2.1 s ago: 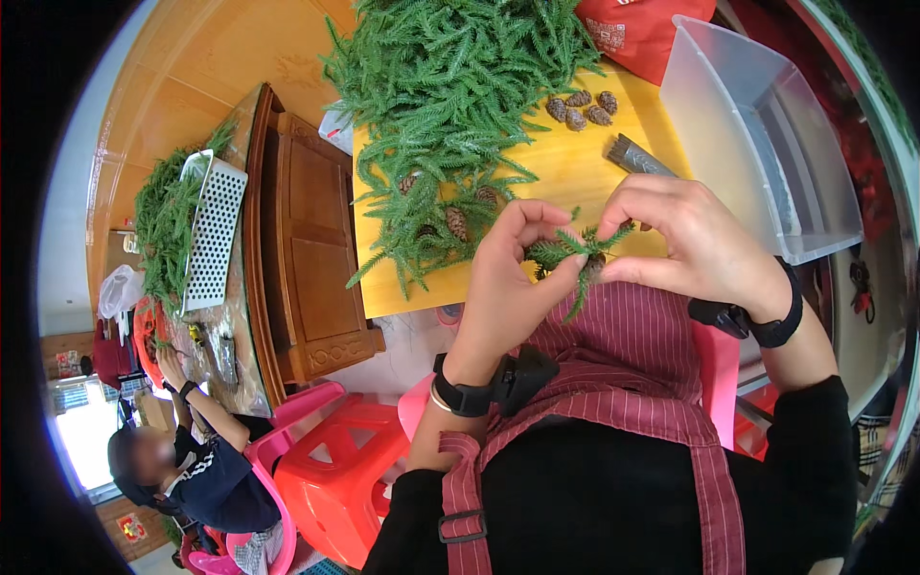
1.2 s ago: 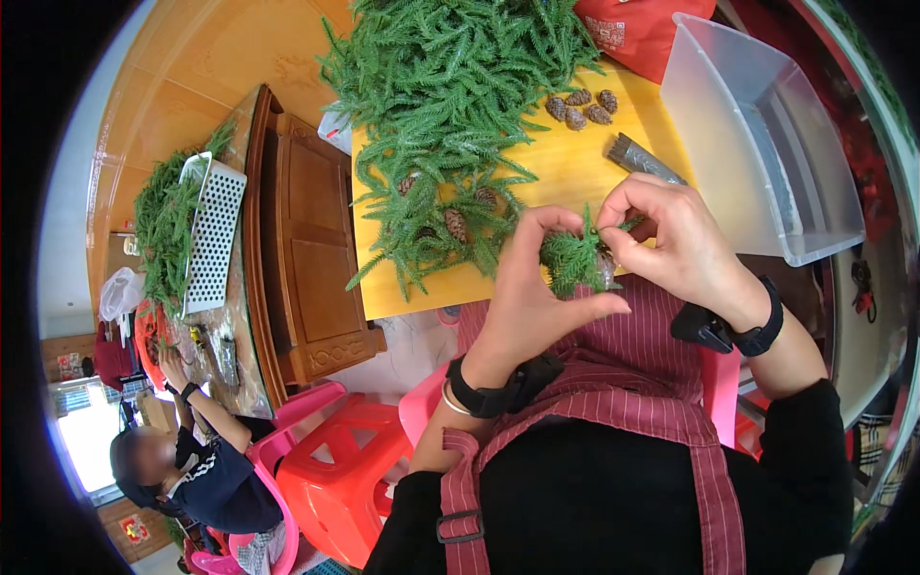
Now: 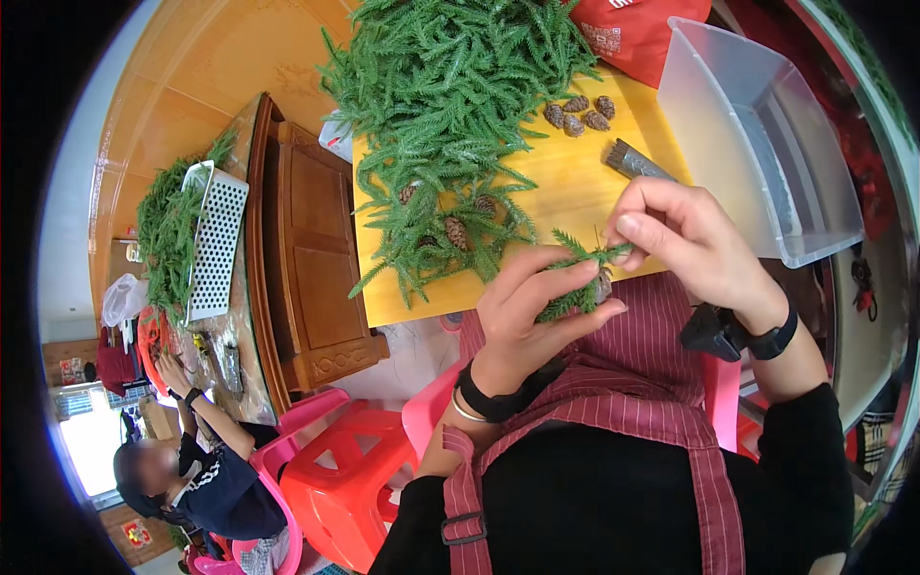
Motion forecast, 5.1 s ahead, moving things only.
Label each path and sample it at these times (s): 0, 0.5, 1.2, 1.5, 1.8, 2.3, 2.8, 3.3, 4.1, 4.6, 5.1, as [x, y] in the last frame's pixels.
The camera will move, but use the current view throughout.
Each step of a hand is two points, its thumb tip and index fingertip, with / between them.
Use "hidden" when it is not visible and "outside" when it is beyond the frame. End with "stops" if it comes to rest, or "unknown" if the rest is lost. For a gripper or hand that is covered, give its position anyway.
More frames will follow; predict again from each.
green pine sprig with pine cone attached: [582, 280] [587, 286] [595, 285] [596, 287] [593, 289] [588, 293] [584, 293] [589, 328] [585, 253] [579, 284] [587, 236]
left hand: [613, 305]/[589, 264] [614, 319]/[600, 283] [607, 322]/[608, 293] [608, 319]/[605, 289] [610, 318]/[606, 286] [610, 322]/[603, 285] [609, 326]/[598, 290] [574, 357]/[576, 296] [583, 246]/[577, 223] [564, 243]/[584, 246] [595, 278]/[543, 182]
right hand: [623, 228]/[623, 237] [615, 260]/[612, 256] [617, 262]/[613, 259] [625, 292]/[608, 265] [621, 291]/[612, 275] [632, 276]/[626, 265] [636, 268]/[632, 264] [627, 280]/[623, 276] [627, 224]/[628, 215] [627, 239]/[631, 228] [639, 215]/[640, 213]

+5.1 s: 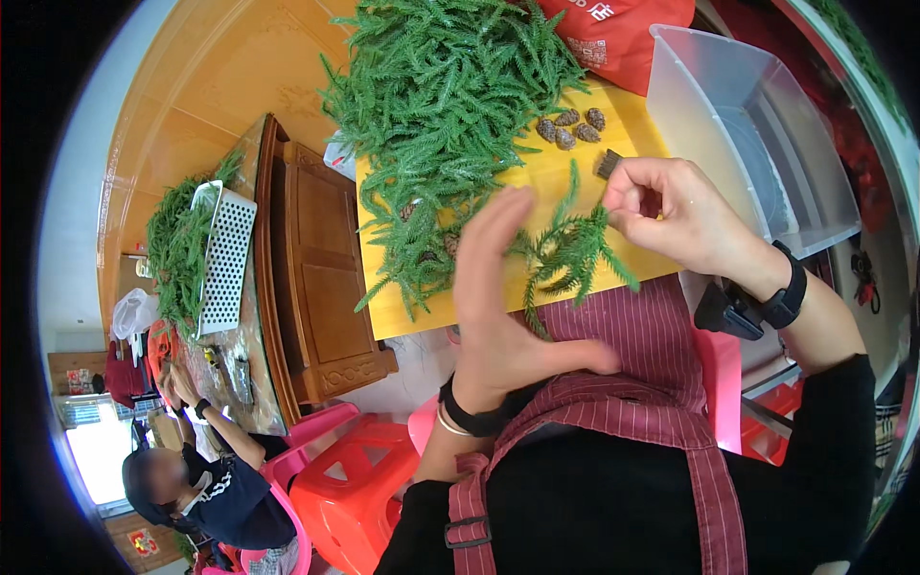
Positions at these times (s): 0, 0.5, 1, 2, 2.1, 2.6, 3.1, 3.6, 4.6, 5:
green pine sprig with pine cone attached: [571, 247] [572, 263] [572, 290] [567, 267] [568, 269] [553, 270] [564, 288] [570, 247] [568, 272] [561, 275]
left hand: [575, 287]/[522, 199] [587, 277]/[576, 248] [555, 271]/[565, 249] [575, 272]/[563, 250] [575, 272]/[565, 249] [561, 268]/[559, 259] [554, 274]/[569, 250] [602, 280]/[554, 196] [588, 263]/[590, 237] [570, 266]/[573, 239]
right hand: [620, 224]/[622, 221] [624, 241]/[619, 235] [620, 280]/[619, 264] [615, 241]/[619, 237] [613, 241]/[617, 236] [613, 251]/[616, 244] [617, 278]/[619, 265] [623, 232]/[630, 229] [616, 231]/[621, 236] [608, 247]/[613, 243]

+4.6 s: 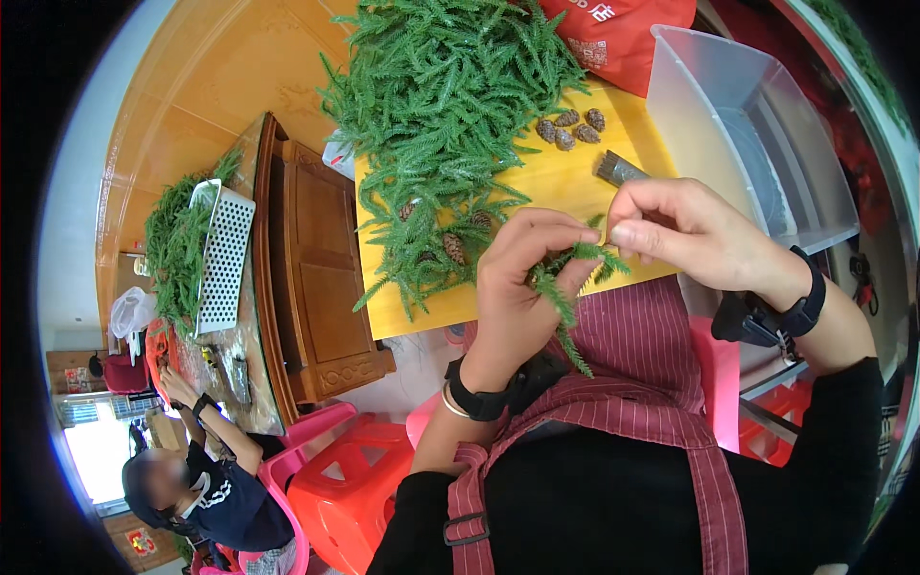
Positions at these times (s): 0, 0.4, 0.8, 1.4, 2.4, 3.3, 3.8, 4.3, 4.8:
green pine sprig with pine cone attached: [571, 270] [563, 273] [567, 303] [554, 253] [547, 277] [567, 257] [581, 280] [585, 281] [587, 289]
left hand: [590, 261]/[593, 236] [573, 265]/[576, 238] [561, 254]/[583, 248] [568, 271]/[556, 226] [533, 249]/[551, 238] [569, 261]/[564, 232] [569, 269]/[568, 240] [565, 263]/[560, 245] [574, 270]/[573, 251]
right hand: [619, 231]/[624, 236] [610, 246]/[615, 242] [618, 259]/[614, 242] [615, 226]/[627, 224] [591, 242]/[587, 244] [593, 227]/[599, 225] [588, 228]/[591, 231] [593, 217]/[583, 231] [587, 248]/[591, 248]

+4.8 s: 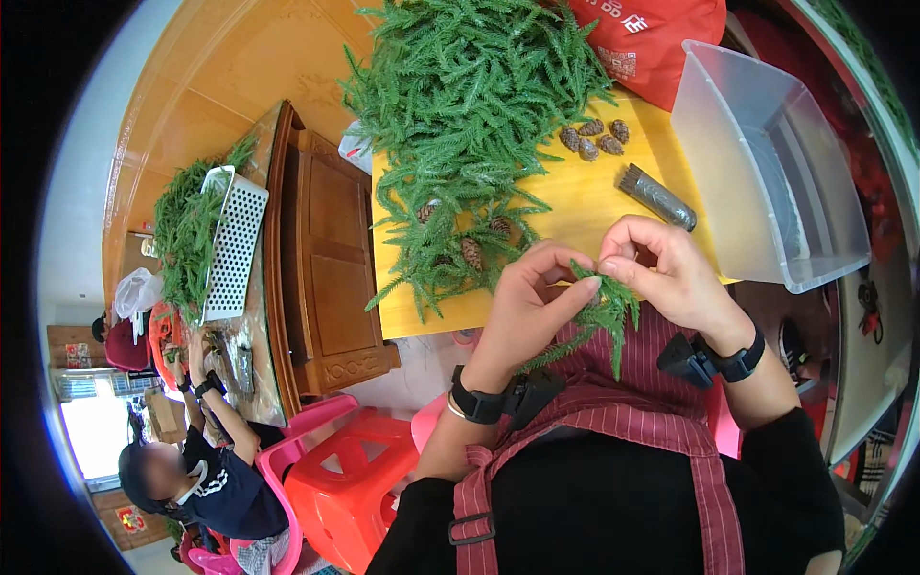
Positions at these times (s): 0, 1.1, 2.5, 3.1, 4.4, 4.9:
green pine sprig with pine cone attached: [604, 306] [562, 232] [514, 179] [467, 190] hidden hidden
green pine sprig: hidden hidden hidden hidden [573, 203] [575, 226]
left hand: [592, 286]/[591, 266] [448, 241]/[463, 233] [437, 251]/[402, 226] [509, 242]/[507, 221] [555, 247]/[550, 225] [551, 246]/[558, 230]
right hand: [607, 265]/[610, 265] [575, 240]/[568, 209] [554, 210]/[545, 158] [560, 173]/[540, 161] [607, 240]/[607, 209] [603, 222]/[599, 206]

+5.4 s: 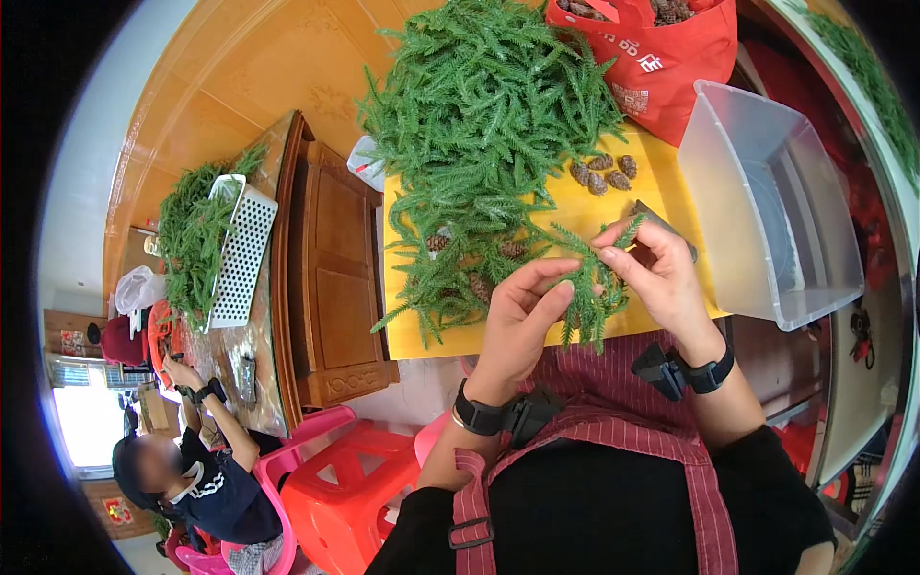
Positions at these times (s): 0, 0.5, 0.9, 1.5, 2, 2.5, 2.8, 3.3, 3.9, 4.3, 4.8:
green pine sprig: [589, 280] [556, 276] [552, 271] [617, 296] stops
wrapped bundle of dark wires: [661, 229] [661, 229] [661, 229] [661, 229] [660, 225] [645, 242] [644, 244] [641, 249] stops
small brown pine cone: [597, 184] [597, 184] [595, 181] [595, 247] [565, 281] [572, 260] [570, 262] [569, 271] [567, 269] [559, 266] [554, 263]
left hand: [564, 288]/[573, 263] [530, 277]/[530, 257] [553, 283]/[542, 257] [607, 305]/[584, 256] [571, 267]/[585, 253] [603, 249]/[602, 233] [601, 247]/[597, 240] [597, 252]/[598, 242] [587, 251]/[585, 245] stops
right hand: [605, 254]/[615, 258] [623, 218]/[621, 190] [602, 197]/[595, 181] [608, 262]/[602, 238] [663, 247]/[665, 216] [655, 266]/[648, 229] [653, 272]/[644, 232] [651, 276]/[640, 238] stops

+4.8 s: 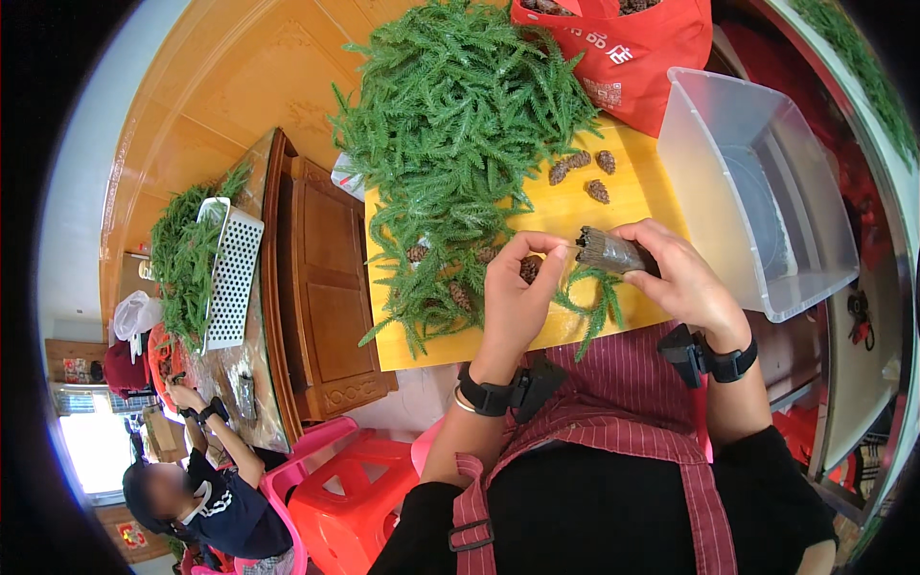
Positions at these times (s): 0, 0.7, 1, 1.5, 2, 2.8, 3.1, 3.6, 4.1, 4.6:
wrapped bundle of dark wires: [615, 253] [612, 254] [621, 231] stops
clear plastic bin: [758, 190] [758, 190] [758, 190] [758, 190] [757, 193] [745, 197] [726, 198] stops
small brown pine cone: [530, 267] [523, 259] [531, 269] [546, 289] [534, 290] [502, 304] [503, 307] hidden hidden hidden
single thin wire: [574, 246] [568, 242] [536, 237] [587, 268] [577, 266] hidden hidden hidden hidden hidden
left hand: [561, 251]/[562, 249] [545, 236]/[548, 234] [473, 237]/[481, 239] [577, 269]/[578, 270] [572, 273]/[575, 259] [529, 282]/[534, 276] [530, 287]/[535, 281] [353, 298]/[358, 286] [349, 319]/[352, 313] [371, 299]/[377, 301]
right hand: [631, 278]/[619, 241] [630, 276]/[618, 240] [630, 255]/[625, 225] [614, 297]/[599, 258] [857, 269]/[849, 246] [818, 286]/[806, 296] [809, 288]/[794, 285] [789, 303]/[779, 306] [770, 283]/[755, 283] [759, 281]/[746, 274]

